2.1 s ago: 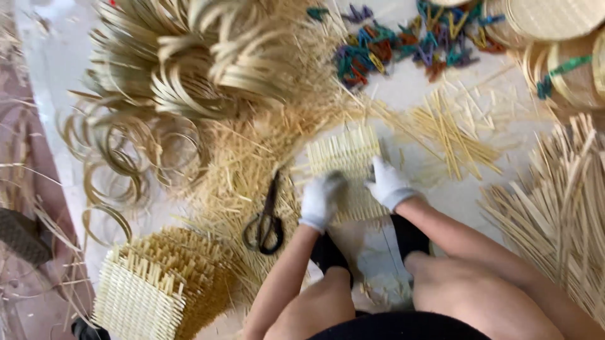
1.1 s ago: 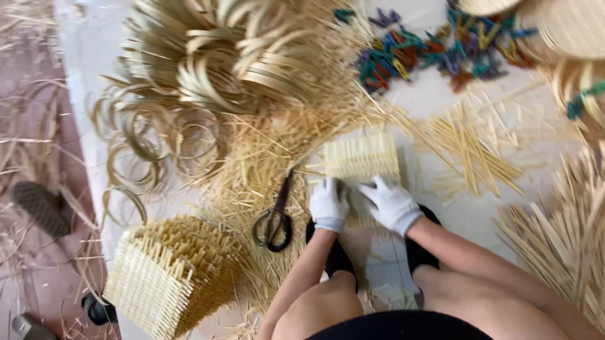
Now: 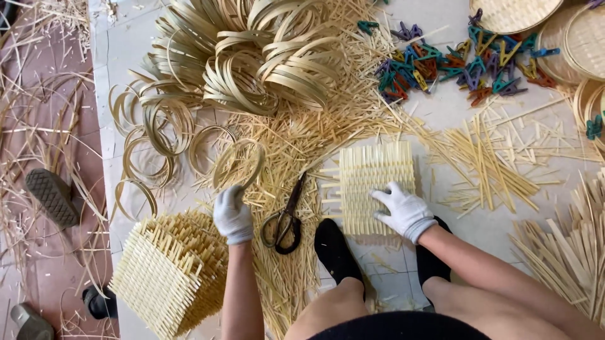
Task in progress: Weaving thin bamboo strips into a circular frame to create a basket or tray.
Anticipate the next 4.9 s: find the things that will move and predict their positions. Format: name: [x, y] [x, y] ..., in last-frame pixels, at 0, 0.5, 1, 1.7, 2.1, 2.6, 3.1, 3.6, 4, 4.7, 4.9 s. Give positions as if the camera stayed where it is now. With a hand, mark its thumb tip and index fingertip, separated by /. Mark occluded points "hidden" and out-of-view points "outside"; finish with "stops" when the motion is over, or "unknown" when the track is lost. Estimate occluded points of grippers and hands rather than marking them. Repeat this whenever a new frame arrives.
woven bamboo mat: [376, 189] [375, 188] [377, 191] [372, 186] [369, 185] [368, 184] [371, 187] [373, 203] [372, 208] [370, 206] [373, 212]
bamboo rim hoop: [238, 167] [176, 173] [352, 201] [374, 195] [373, 193] [372, 191] [375, 193] [376, 208] stops
thin bamboo hoop: [236, 165] hidden hidden [259, 167] stops
left hand: [239, 188]/[240, 186] [206, 203]/[204, 201] [301, 209]/[304, 208] [337, 199]/[330, 182] [338, 193]/[334, 182] [341, 192]/[335, 181] [344, 196]/[337, 179] [348, 210]/[345, 189] [345, 216]/[343, 199] [355, 182]/[357, 173] [357, 185]/[360, 177]
right hand: [375, 216]/[373, 195] [373, 215]/[370, 194] [385, 177]/[386, 166] [401, 188]/[405, 174] [400, 185]/[402, 173] [397, 184]/[399, 170] [398, 182]/[399, 166] [401, 199]/[403, 185] [402, 204]/[403, 192] [383, 178]/[379, 174] [377, 180]/[380, 172]

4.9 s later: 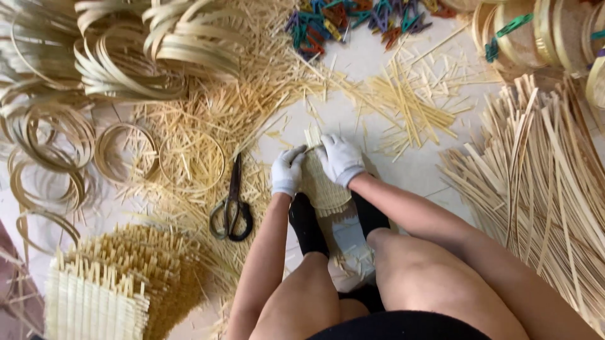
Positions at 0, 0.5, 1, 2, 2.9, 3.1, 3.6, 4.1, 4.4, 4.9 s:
woven bamboo mat: [323, 178] [323, 182] [320, 184] [325, 172] [325, 184] [323, 183] [324, 182] [312, 152] [310, 148] [317, 147]
bamboo rim hoop: [323, 177] [323, 180] [320, 182] [330, 171] [325, 184] [323, 183] [323, 182] [311, 152] [310, 148] [318, 148]
left hand: [302, 156]/[304, 147] [299, 155]/[302, 151] [300, 157]/[302, 152] [311, 182]/[311, 191] [302, 158]/[302, 157] [299, 158]/[303, 156] [295, 171]/[298, 168] [281, 170]/[283, 156] [282, 170]/[279, 155] [310, 161]/[304, 146]
right hand: [320, 146]/[321, 137] [312, 143]/[320, 145] [312, 143]/[319, 148] [314, 131]/[322, 140] [307, 149]/[313, 151] [311, 147]/[313, 148] [316, 144]/[320, 149] [336, 121]/[330, 121] [339, 122]/[330, 123] [327, 153]/[320, 133]

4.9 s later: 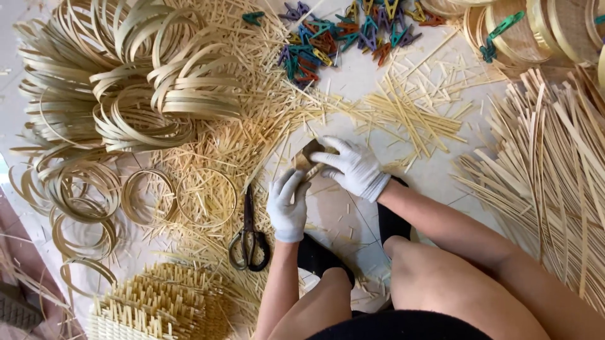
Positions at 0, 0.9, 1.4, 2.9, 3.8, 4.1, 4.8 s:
woven bamboo mat: [312, 170] [331, 169] [324, 164] [325, 164] [324, 165] [320, 161] [329, 172]
bamboo rim hoop: [313, 171] [331, 169] [324, 164] [325, 164] [324, 165] [320, 161] [334, 172]
black scissors: [249, 232] [249, 232] [249, 232] [249, 232] [249, 232] [249, 232] [256, 244]
round wooden mold with block handle: [307, 158] [326, 166] [323, 165] [324, 165] [323, 166] [319, 160] [332, 161]
left hand: [307, 184]/[298, 170] [236, 220]/[221, 210] [308, 229]/[306, 217] [267, 175]/[260, 170] [251, 272]/[250, 274] unknown
right hand: [323, 174]/[313, 156] [351, 190]/[342, 180] [319, 181]/[312, 148] [323, 180]/[313, 148] [322, 181]/[312, 147] [352, 173]/[338, 164] [348, 175]/[347, 165]

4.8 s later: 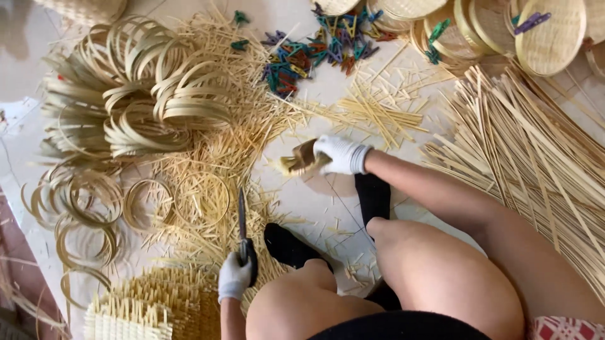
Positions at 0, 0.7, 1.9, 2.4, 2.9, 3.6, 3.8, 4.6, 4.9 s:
woven bamboo mat: [304, 164] [310, 168] [313, 164] [313, 161] [316, 155] [317, 163] [314, 167] [309, 164] [311, 154]
bamboo rim hoop: [308, 164] [313, 168] [315, 164] [315, 162] [318, 157] [321, 164] [318, 168] [313, 165] [314, 156]
black scissors: [244, 241] [297, 207] [300, 211] [293, 214] [300, 213] [299, 223] [303, 214] [293, 228] [294, 217]
round wooden mold with block handle: [306, 155] [302, 163] [303, 164] [304, 159] [306, 157] [307, 168] [304, 170] [301, 170] [300, 160]
left hand: [255, 255]/[244, 259] [299, 216]/[291, 214] [301, 227]/[301, 213] [297, 230]/[291, 225] [304, 225]/[297, 222] [301, 236]/[298, 238] [303, 223]/[304, 222] [288, 228]/[291, 236] [294, 218]/[296, 233]
right hand: [321, 166]/[319, 157] [318, 176]/[306, 169] [321, 172]/[307, 148] [319, 165]/[309, 141] [321, 164]/[309, 137] [321, 174]/[315, 141] [320, 178]/[312, 152] [315, 177]/[305, 140] [315, 173]/[307, 134]

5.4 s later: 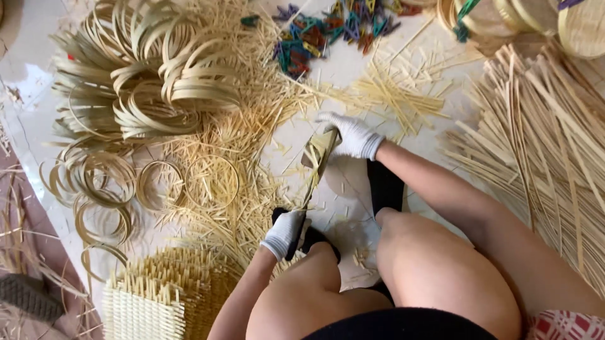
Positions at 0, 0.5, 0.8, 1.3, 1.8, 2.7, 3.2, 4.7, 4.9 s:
woven bamboo mat: [321, 148] [323, 157] [325, 160] [329, 155] [335, 155] [338, 160] [337, 145] [327, 186] [327, 187]
bamboo rim hoop: [325, 150] [327, 159] [328, 162] [333, 156] [335, 155] [339, 160] [337, 145] [327, 186] [327, 187]
black scissors: [303, 210] [308, 210] [305, 218] [306, 217] [307, 216] [314, 216] [304, 246] [249, 220] [249, 220]
round wooden mold with block handle: [313, 155] [315, 159] [316, 162] [321, 155] [327, 152] [330, 155] [331, 138] [329, 191] [329, 190]
left hand: [309, 230]/[306, 230] [307, 220]/[304, 213] [309, 226]/[302, 221] [311, 228]/[304, 223] [309, 222]/[305, 223] [316, 229]/[309, 224] [296, 257]/[285, 254] [305, 170]/[314, 173] [304, 170]/[312, 174]
right hand: [330, 161]/[318, 128] [333, 160]/[327, 139] [334, 165]/[326, 133] [336, 163]/[326, 121] [335, 166]/[330, 132] [340, 171]/[339, 147] [341, 158]/[341, 138] [330, 160]/[332, 167] [330, 161]/[333, 169]

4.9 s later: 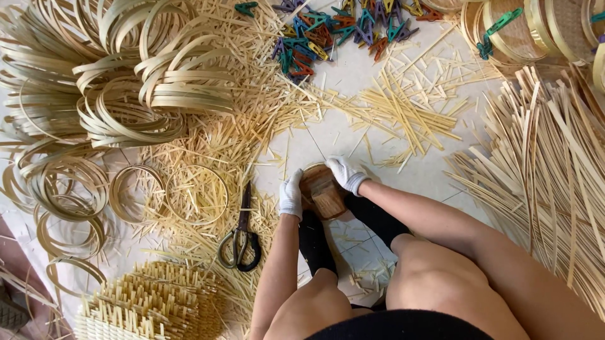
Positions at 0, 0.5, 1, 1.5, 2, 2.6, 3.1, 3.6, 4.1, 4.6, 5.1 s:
round wooden mold with block handle: [323, 191] [325, 192] [321, 191] [284, 169] [237, 145] stops
left hand: [298, 170]/[306, 173] [335, 212]/[338, 185] [332, 206]/[335, 191] [298, 179]/[285, 162] [290, 179]/[290, 176] [290, 175]/[289, 172] [294, 175]/[292, 174] [286, 170]/[286, 167] [292, 172]/[291, 168] [296, 174]/[295, 172] [294, 178]/[296, 170]
right hand: [328, 161]/[329, 168] [324, 163]/[324, 160] [321, 162]/[323, 160] [323, 160]/[324, 158] [320, 158]/[320, 157] [318, 159]/[318, 157] [309, 164]/[312, 162] [333, 166]/[336, 161] [318, 159]/[316, 156] [306, 163]/[309, 161] [323, 162]/[324, 158]

